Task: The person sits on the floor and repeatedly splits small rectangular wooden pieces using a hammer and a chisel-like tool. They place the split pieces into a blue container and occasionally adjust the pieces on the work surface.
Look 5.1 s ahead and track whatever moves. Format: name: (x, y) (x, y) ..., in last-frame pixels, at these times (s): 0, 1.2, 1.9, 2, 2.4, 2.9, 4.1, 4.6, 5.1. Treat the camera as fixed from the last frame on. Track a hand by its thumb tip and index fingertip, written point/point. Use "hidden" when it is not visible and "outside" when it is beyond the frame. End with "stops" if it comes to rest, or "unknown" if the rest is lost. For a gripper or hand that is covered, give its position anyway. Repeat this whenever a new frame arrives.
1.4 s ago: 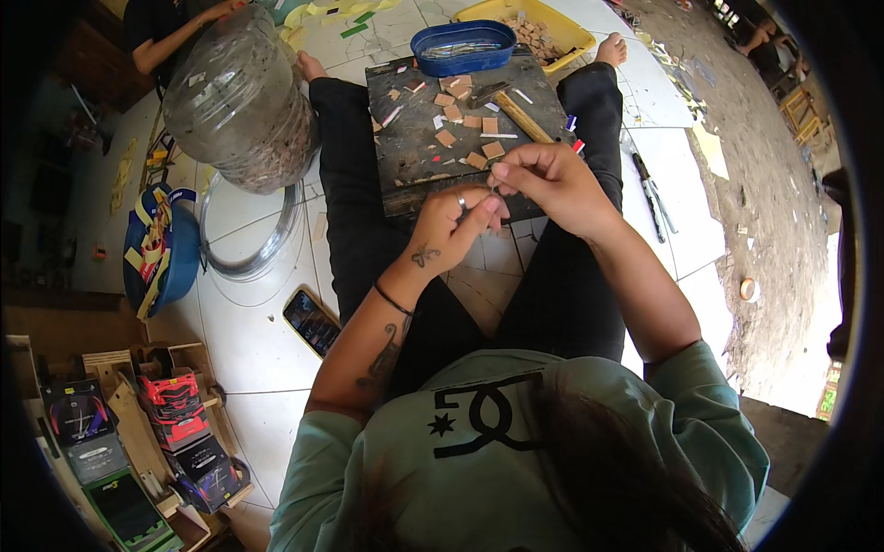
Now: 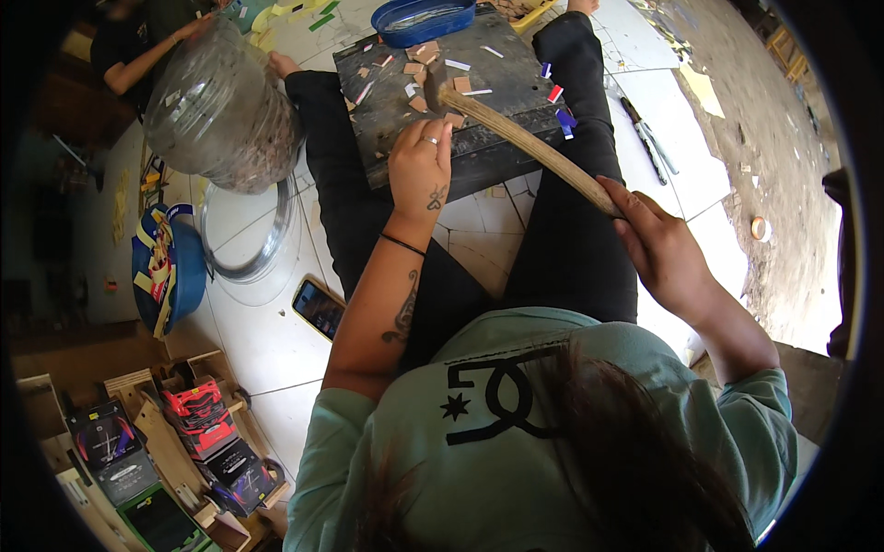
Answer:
wooden-handled hammer: (532, 145) (531, 134) (521, 93) (484, 80) stops
small wooden square: (453, 120) (453, 121) (451, 151) (480, 149) hidden hidden hidden hidden hidden
short metal wire pin: hidden hidden hidden hidden hidden hidden (459, 94) (452, 120) (468, 126)
left hand: (450, 127)/(444, 128) (447, 129)/(444, 128) (451, 151)/(443, 144) (469, 148)/(467, 139) (445, 121)/(445, 105) (423, 62)/(412, 45) (452, 149)/(444, 144) (453, 151)/(444, 141) (456, 142)/(450, 135)
right hand: (619, 223)/(602, 175) (618, 210)/(601, 160) (557, 130)/(556, 93) (523, 140)/(518, 107) outside (427, 31)/(424, 27) (468, 86)/(462, 87) (461, 118)/(457, 113) (479, 125)/(476, 115)

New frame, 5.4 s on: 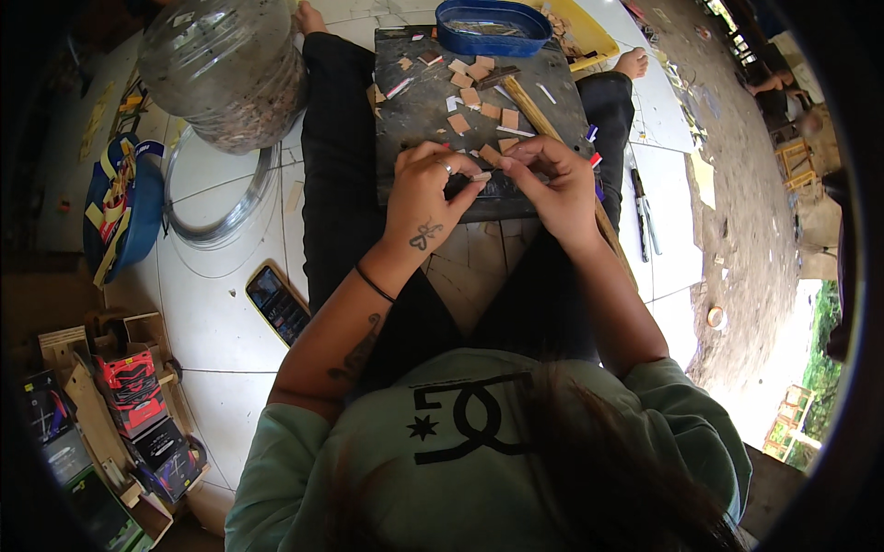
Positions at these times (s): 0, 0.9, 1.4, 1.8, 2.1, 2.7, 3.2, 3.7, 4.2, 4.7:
wooden-handled hammer: (546, 130) (546, 130) (559, 149) (575, 150) (579, 202) (587, 203) (601, 172) (573, 133) stops
small wooden square: (482, 177) (479, 175) (491, 158) (490, 159) (488, 157) (488, 157) (489, 157) (533, 191) hidden hidden
left hand: (480, 186)/(473, 175) (481, 184)/(473, 172) (487, 164)/(483, 163) (487, 169)/(479, 170) (486, 168)/(479, 167) (486, 168)/(478, 170) (484, 168)/(478, 168) (526, 174)/(521, 173) (482, 82)/(471, 64) (481, 136)/(479, 111)
right hand: (504, 164)/(509, 157) (494, 167)/(495, 163) (541, 174)/(560, 133) (607, 246)/(608, 212) (629, 315)/(631, 269) (630, 314)/(634, 271) (624, 262)/(629, 222) (540, 212)/(541, 181) (539, 10)/(537, 2) (484, 41)/(498, 42)

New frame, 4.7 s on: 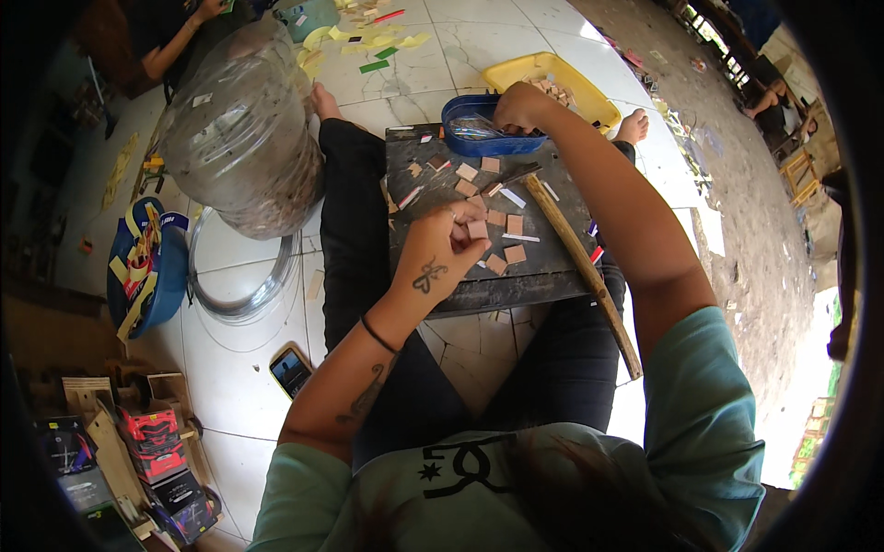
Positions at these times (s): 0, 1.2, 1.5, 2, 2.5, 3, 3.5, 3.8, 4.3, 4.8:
wooden-handled hammer: (577, 253) (577, 253) (577, 253) (577, 253) (577, 253) (572, 279) (575, 333) (557, 336) (560, 329) (585, 265)
small wooden square: (477, 229) (482, 275) (483, 275) (483, 273) (493, 266) (493, 264) (495, 262) (495, 263) (495, 263) (488, 262)
left hand: (487, 242)/(485, 217) (481, 280)/(474, 274) (482, 282)/(474, 274) (481, 281)/(474, 271) (487, 274)/(483, 270) (486, 269)/(481, 268) stops
right hand: (490, 130)/(503, 129) (495, 267)/(495, 260) (498, 267)/(496, 260) (494, 271)/(494, 266) (522, 267)/(528, 246) (611, 368)/(610, 334) (617, 416)/(620, 379) (610, 413)/(611, 376) (611, 408)/(613, 371) (615, 328)/(621, 293)

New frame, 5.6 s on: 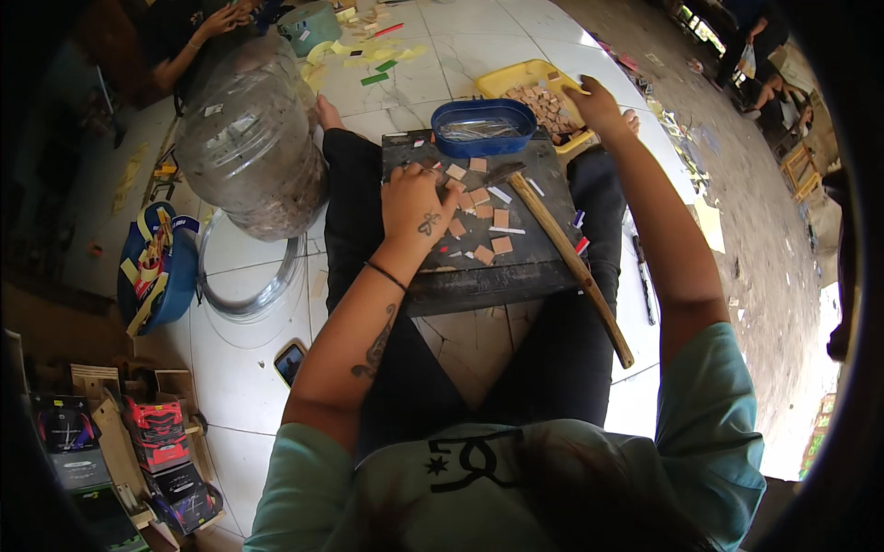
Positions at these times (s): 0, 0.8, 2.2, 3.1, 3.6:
wooden-handled hammer: (561, 244) (561, 244) (561, 244) (566, 248) (560, 286)
short metal wire pin: hidden (486, 114) (476, 260) hidden hidden
left hand: (453, 189)/(440, 182) (472, 272)/(467, 266) (477, 274)/(472, 267) (477, 261)/(476, 259) (477, 259)/(474, 260)
right hand: (558, 85)/(567, 83) (484, 111)/(486, 113) (483, 257)/(486, 253) (583, 294)/(597, 258) (612, 385)/(613, 344)

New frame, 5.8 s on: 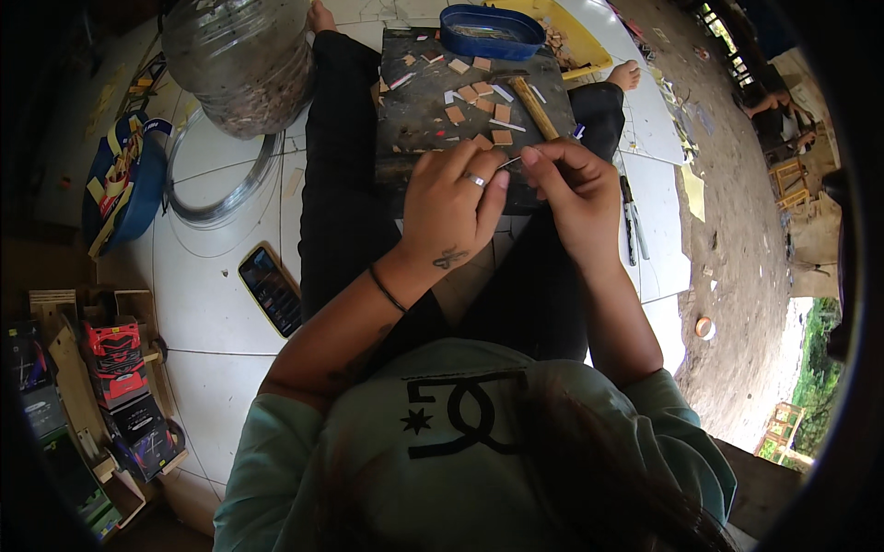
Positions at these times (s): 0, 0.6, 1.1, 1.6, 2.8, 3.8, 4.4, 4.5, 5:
wooden-handled hammer: (548, 130) (548, 130) (548, 130) (548, 134) (571, 179) (550, 145) (549, 159) stops
small wooden square: hidden (504, 170) (471, 158) (481, 144) (481, 144) (466, 152) (513, 135) (542, 73) hidden
short metal wire pin: (510, 161) (510, 163) (474, 148) hidden hidden hidden hidden hidden hidden
left hand: (507, 173)/(497, 167) (502, 178)/(503, 174) (471, 167)/(469, 156) (476, 147)/(468, 144) (473, 150)/(465, 152) (464, 152)/(454, 157) (506, 129)/(501, 135) (500, 124)/(499, 124) (452, 140)/(453, 125)
right hand: (524, 157)/(517, 157) (519, 155)/(511, 160) (484, 143)/(484, 140) (539, 158)/(551, 130) (614, 301)/(619, 255) (576, 212)/(579, 174) (528, 135)/(520, 131) (554, 79)/(546, 74) (486, 40)/(485, 33)

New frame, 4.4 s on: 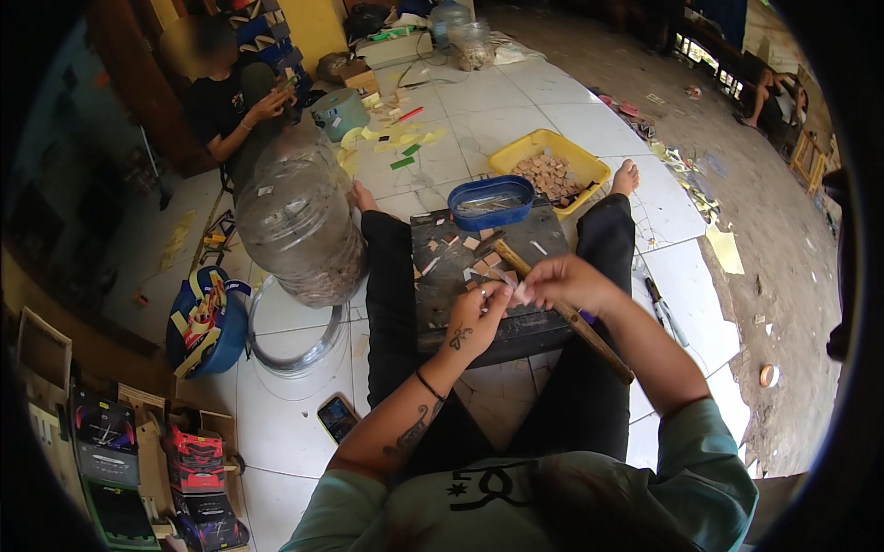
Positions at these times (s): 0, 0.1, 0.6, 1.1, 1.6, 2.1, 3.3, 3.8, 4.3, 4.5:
small wooden square: (521, 293) (537, 227) hidden hidden hidden hidden hidden hidden hidden hidden
small wooden square: hidden hidden hidden hidden hidden (487, 285) (492, 319) (488, 318) (482, 325) (483, 324)
short metal wire pin: hidden hidden hidden hidden (505, 232) (500, 278) (491, 313) (499, 308) (481, 318) (481, 319)
left hand: (511, 291)/(512, 295) (506, 289)/(508, 287) (473, 309)/(472, 296) (466, 288)/(462, 276) (481, 283)/(473, 279) (489, 290)/(485, 282) (491, 322)/(487, 318) (490, 322)/(488, 315) (481, 330)/(475, 324) (481, 330)/(476, 325)
right hand: (532, 289)/(527, 287) (547, 229)/(542, 226) (492, 205)/(491, 197) (488, 204)/(488, 200) (499, 218)/(499, 222) (505, 277)/(503, 267) (498, 307)/(497, 304) (504, 302)/(505, 297) (488, 313)/(489, 310) (487, 314)/(487, 311)

